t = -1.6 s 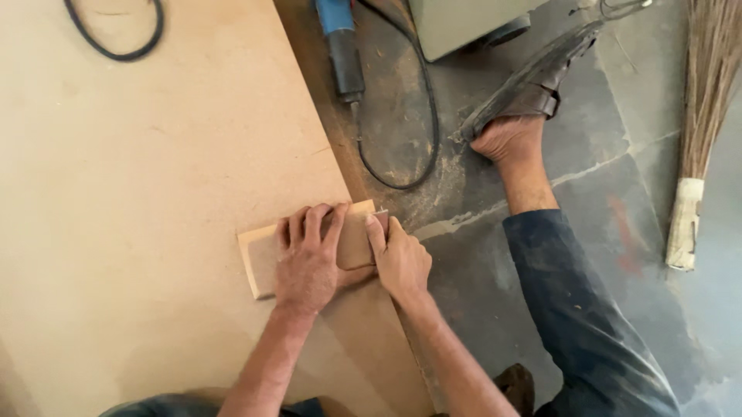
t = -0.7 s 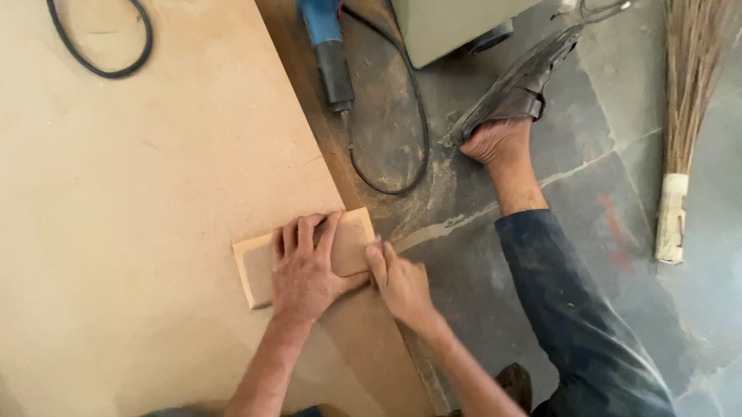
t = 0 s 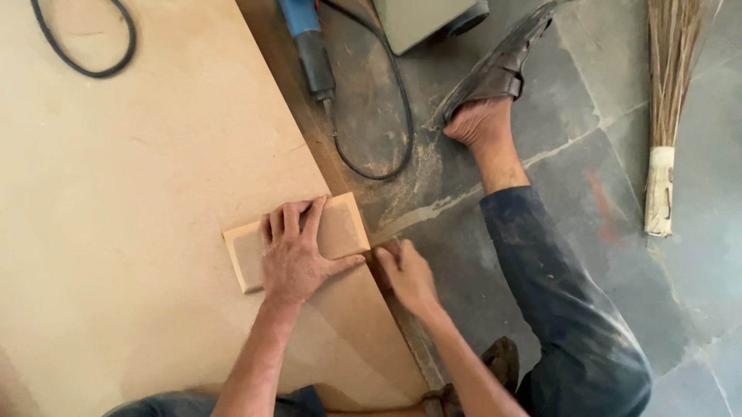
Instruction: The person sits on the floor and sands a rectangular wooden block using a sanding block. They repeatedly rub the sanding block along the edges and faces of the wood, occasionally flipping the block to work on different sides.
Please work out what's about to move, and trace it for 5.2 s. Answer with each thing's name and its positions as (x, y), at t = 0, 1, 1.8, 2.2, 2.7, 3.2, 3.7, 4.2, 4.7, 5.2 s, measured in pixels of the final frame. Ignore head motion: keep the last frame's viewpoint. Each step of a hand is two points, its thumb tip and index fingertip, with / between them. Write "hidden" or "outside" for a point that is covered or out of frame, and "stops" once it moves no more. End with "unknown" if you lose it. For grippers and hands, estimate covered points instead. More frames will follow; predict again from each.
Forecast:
reddish-brown sanding block: (386, 251) (365, 253) (368, 253) (366, 257) (377, 247) (351, 193) (366, 249) (385, 217) (364, 221) (399, 234)
left hand: (364, 262)/(321, 196) (361, 255)/(323, 198) (363, 258)/(324, 198) (362, 253)/(323, 197) (361, 252)/(321, 189) (323, 245)/(325, 194) (362, 255)/(322, 195) (360, 252)/(321, 191) (317, 216)/(309, 190) (321, 224)/(315, 199)
right hand: (385, 245)/(395, 253) (373, 258)/(365, 233) (373, 260)/(368, 233) (384, 275)/(365, 242) (388, 254)/(386, 236) (364, 217)/(360, 190) (381, 264)/(365, 232) (395, 250)/(386, 222) (379, 247)/(361, 211) (386, 235)/(393, 231)

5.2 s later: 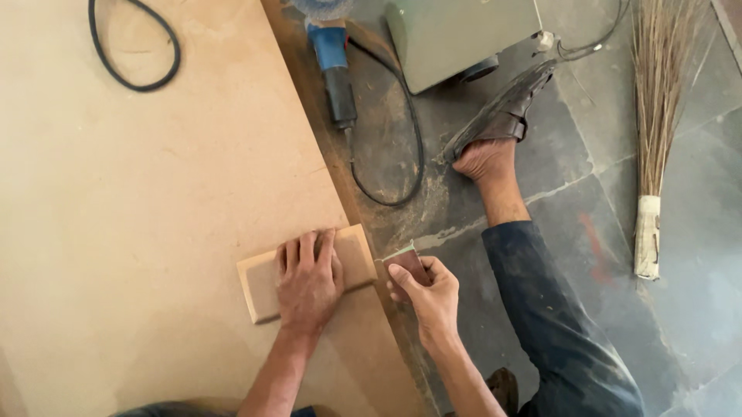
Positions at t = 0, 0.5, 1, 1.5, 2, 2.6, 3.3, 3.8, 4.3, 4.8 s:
reddish-brown sanding block: (406, 266) (381, 271) (378, 254) (367, 238) (374, 266) (367, 248) (375, 261) (367, 232) (368, 238) (379, 263)
left hand: (333, 252)/(329, 228) (340, 233)/(335, 232) (337, 234)/(332, 236) (337, 233)/(331, 234) (334, 232)/(326, 232) stops
right hand: (394, 267)/(400, 263) (365, 261)/(379, 269) (367, 253)/(380, 262) (358, 243)/(373, 247) (360, 262)/(375, 265) (350, 245)/(363, 245) (356, 262)/(374, 261) (355, 239)/(365, 238) (351, 238)/(364, 240) (364, 262)/(367, 261)

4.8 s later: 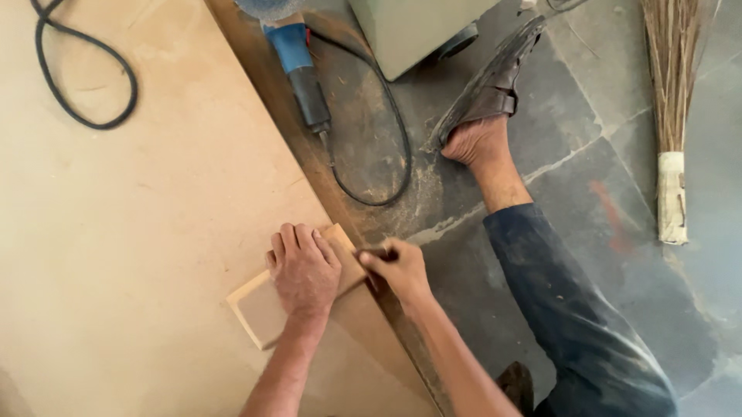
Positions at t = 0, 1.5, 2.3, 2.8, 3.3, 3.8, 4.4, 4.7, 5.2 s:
reddish-brown sanding block: (377, 256) (356, 249) (345, 229) (357, 257) (357, 269) (340, 227) (351, 262) (344, 248) (361, 276)
left hand: (320, 235)/(311, 238) (318, 228)/(312, 231) (318, 228)/(312, 231) (313, 227)/(307, 230) (312, 222)/(306, 226) (319, 226)/(312, 227) (317, 234)/(310, 234) (317, 231)/(310, 234) (314, 227)/(308, 229)
right hand: (361, 258)/(365, 256) (365, 258)/(357, 240) (361, 248)/(353, 227) (366, 271)/(356, 246) (367, 285)/(358, 263) (353, 247)/(350, 222) (374, 282)/(354, 257) (360, 271)/(346, 244) (385, 314)/(357, 278)

